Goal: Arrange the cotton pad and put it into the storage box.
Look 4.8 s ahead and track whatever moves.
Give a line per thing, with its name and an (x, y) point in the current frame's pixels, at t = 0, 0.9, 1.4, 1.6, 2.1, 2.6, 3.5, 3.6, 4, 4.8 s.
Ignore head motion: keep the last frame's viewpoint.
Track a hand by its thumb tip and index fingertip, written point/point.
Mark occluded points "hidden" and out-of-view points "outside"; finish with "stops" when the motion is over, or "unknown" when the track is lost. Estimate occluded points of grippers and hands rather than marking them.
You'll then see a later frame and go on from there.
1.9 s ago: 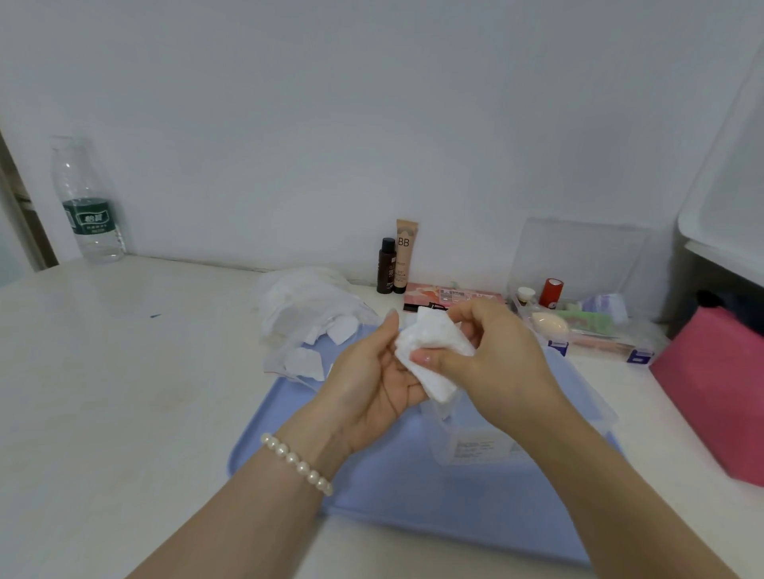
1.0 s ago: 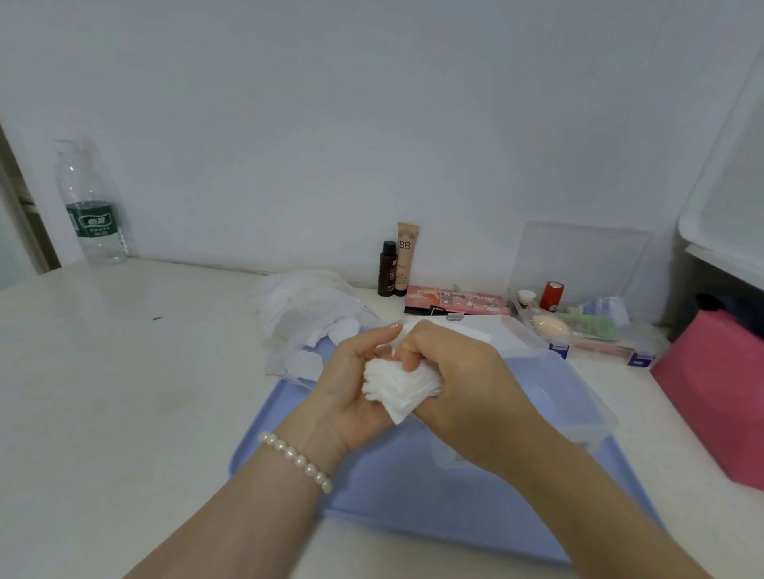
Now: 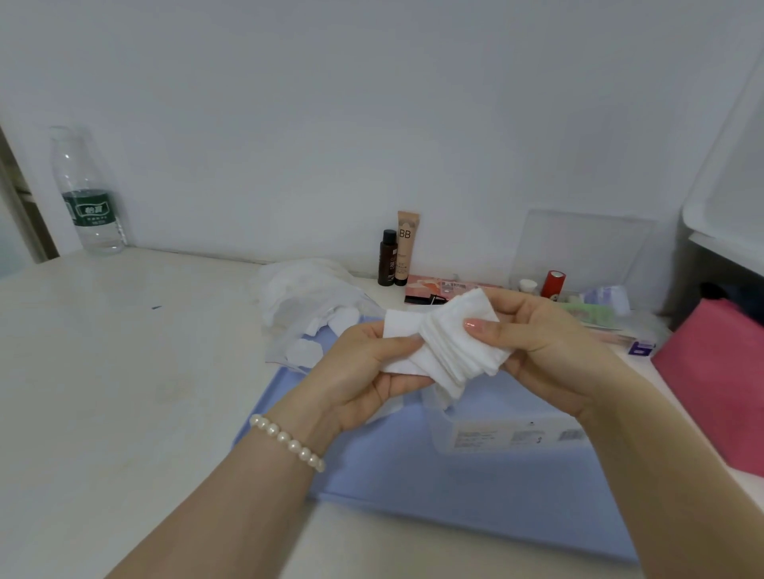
stack of white cotton pads: (454, 341) (470, 343) (437, 316) (430, 321) (433, 323) (467, 367) (499, 377) (493, 371) (476, 360) (478, 362)
left hand: (425, 341)/(437, 331) (411, 315)/(440, 322) (411, 311)/(440, 304) (402, 305)/(443, 306) (440, 323)/(460, 318) (455, 400)/(465, 341) (452, 369)/(446, 348) (448, 370)/(441, 346) (452, 371)/(432, 329) (457, 377)/(439, 345)
right hand: (469, 326)/(444, 304) (458, 348)/(457, 330) (446, 300)/(425, 301) (439, 306)/(426, 304) (434, 317)/(438, 319) (435, 359)/(440, 311) (488, 351)/(510, 350) (470, 355)/(500, 361) (462, 380)/(479, 359) (460, 402)/(482, 370)

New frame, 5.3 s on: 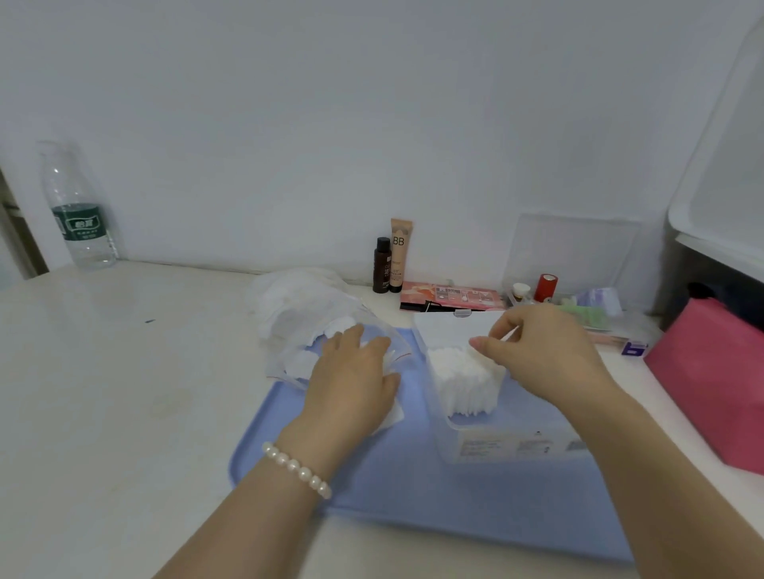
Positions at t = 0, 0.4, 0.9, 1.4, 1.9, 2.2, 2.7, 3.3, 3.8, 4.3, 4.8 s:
stack of white cotton pads: (377, 406) (368, 419) (399, 342) (419, 357) (418, 360) (433, 351) (435, 349) (440, 353) (444, 343) (456, 347) (454, 376)
left hand: (393, 368)/(383, 335) (377, 393)/(379, 362) (415, 339)/(404, 317) (428, 336)/(444, 337) (418, 326)/(456, 336) (423, 340)/(447, 327) (405, 313)/(469, 315) (426, 333)/(461, 322) (432, 335)/(459, 323) (428, 328)/(450, 321) (435, 339)/(464, 351)
right hand: (468, 335)/(488, 340) (457, 327)/(464, 340) (444, 307)/(443, 335) (433, 343)/(450, 314) (410, 390)/(431, 375) (443, 342)/(460, 324) (433, 322)/(446, 332) (423, 327)/(447, 319) (475, 290)/(468, 297) (484, 316)/(475, 317) (455, 361)/(456, 353)

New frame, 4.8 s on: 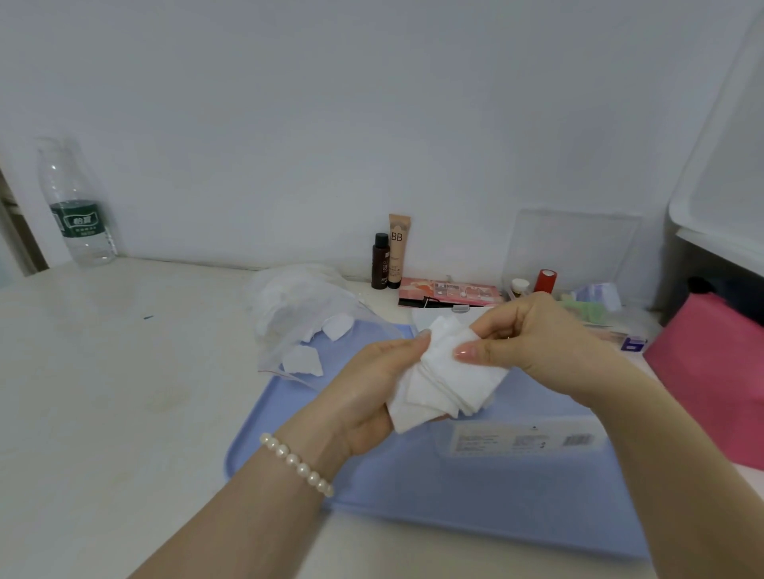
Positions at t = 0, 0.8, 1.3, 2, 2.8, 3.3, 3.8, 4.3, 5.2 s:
stack of white cotton pads: (445, 370) (438, 364) (451, 342) (455, 359) (445, 366) (446, 375) (442, 374) (446, 343) (435, 356)
left hand: (431, 334)/(460, 347) (417, 331)/(443, 340) (438, 336)/(451, 338) (440, 351)/(466, 348) (432, 374)/(457, 364) (436, 388)/(462, 366) (449, 375)/(463, 368) (422, 334)/(442, 319) (420, 333)/(453, 330)
right hand: (451, 356)/(452, 349) (442, 360)/(465, 340) (502, 298)/(482, 289) (479, 325)/(456, 315) (447, 334)/(452, 328) (450, 353)/(426, 319) (470, 366)/(448, 350) (465, 358)/(469, 314) (433, 352)/(428, 316)

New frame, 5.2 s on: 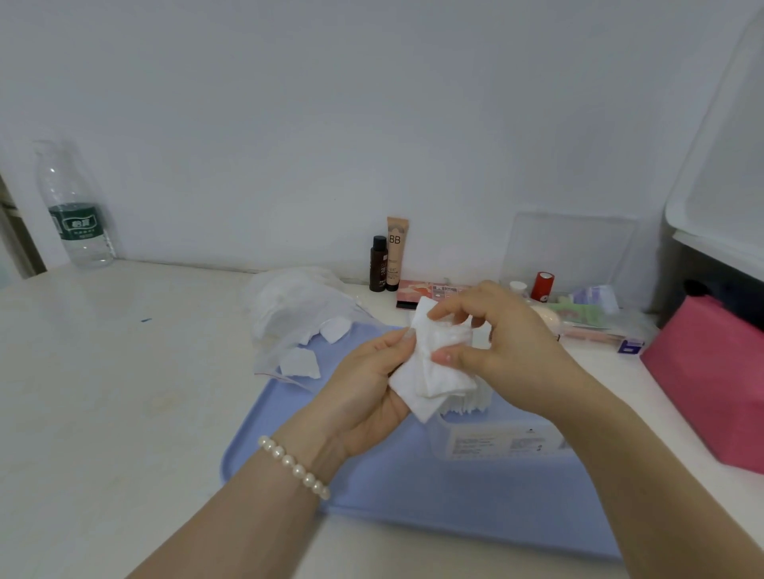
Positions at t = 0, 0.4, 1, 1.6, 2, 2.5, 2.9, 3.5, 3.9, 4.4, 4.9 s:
stack of white cotton pads: (432, 358) (432, 363) (419, 348) (417, 338) (415, 312) (416, 326) (415, 326) (420, 328) (449, 346) (440, 358) (426, 349)
left hand: (417, 335)/(450, 332) (417, 337)/(449, 337) (405, 326)/(436, 322) (408, 350)/(444, 315) (408, 306)/(426, 293) (398, 311)/(425, 297) (396, 316)/(430, 306) (393, 321)/(426, 312) (413, 333)/(435, 336) (414, 338)/(446, 345) (436, 365)/(443, 342)
right hand: (429, 354)/(425, 318) (427, 356)/(426, 327) (419, 345)/(430, 323) (424, 325)/(445, 324) (428, 291)/(456, 283) (422, 330)/(425, 316) (411, 335)/(425, 312) (422, 335)/(446, 324) (448, 336)/(423, 312) (423, 351)/(422, 309) (435, 300)/(439, 282)

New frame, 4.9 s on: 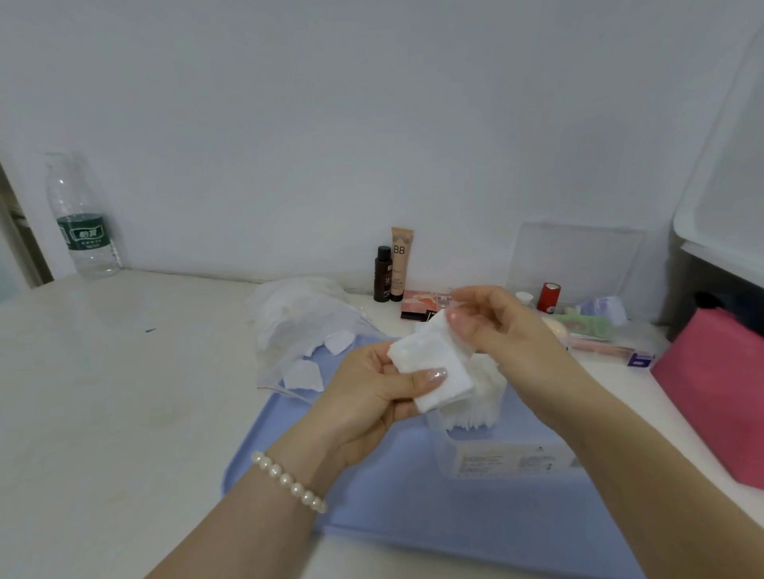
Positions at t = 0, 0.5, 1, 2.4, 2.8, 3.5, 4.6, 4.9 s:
stack of white cotton pads: (432, 363) (427, 372) (443, 389) (546, 376) (517, 391) (504, 394) stops
clear plastic bag of cotton pads: (309, 332) (309, 332) (309, 332) (309, 332) (309, 332) (309, 332) (293, 310) (293, 313)
left hand: (443, 380)/(449, 356) (434, 390)/(440, 362) (422, 367)/(450, 369) (435, 374)/(433, 356) (445, 386)/(437, 358) (441, 385)/(439, 361) (280, 292)/(278, 303) (279, 287)/(280, 300)
right hand: (441, 313)/(445, 295) (480, 301)/(477, 300) (429, 372)/(432, 349) (540, 363)/(560, 354) (497, 361)/(527, 374) (480, 358)/(513, 378) (286, 341)/(305, 301) (297, 314)/(315, 297)

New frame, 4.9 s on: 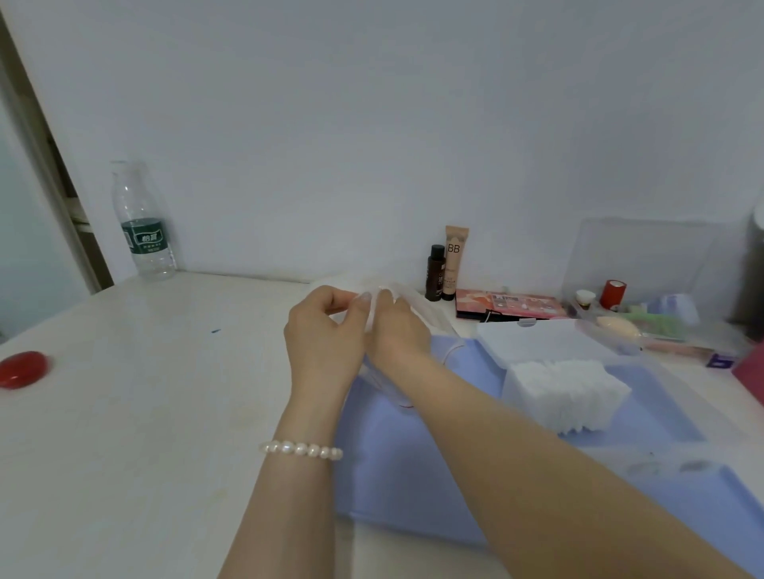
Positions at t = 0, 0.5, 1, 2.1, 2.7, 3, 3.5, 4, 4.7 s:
loose bunch of white cotton pads: hidden hidden (463, 356) (493, 346) (505, 334) (504, 339) (516, 347) (512, 351) (512, 363)
clear plastic bag of cotton pads: (376, 315) (376, 315) (384, 330) stops
left hand: (362, 289)/(364, 302) (365, 292)/(366, 305) (382, 296)/(380, 295) (494, 335)/(498, 324) (490, 329)/(504, 319) (487, 332)/(500, 322) (527, 349)/(544, 324) (456, 305)/(534, 317) (529, 403)/(554, 348)
right hand: (365, 315)/(379, 298) (367, 331)/(366, 330) (484, 369)/(475, 349) (500, 328)/(540, 279) (553, 300)/(583, 297) (615, 264)/(611, 261) (534, 336)/(529, 324) (505, 348)/(526, 338) (506, 379)/(516, 365)

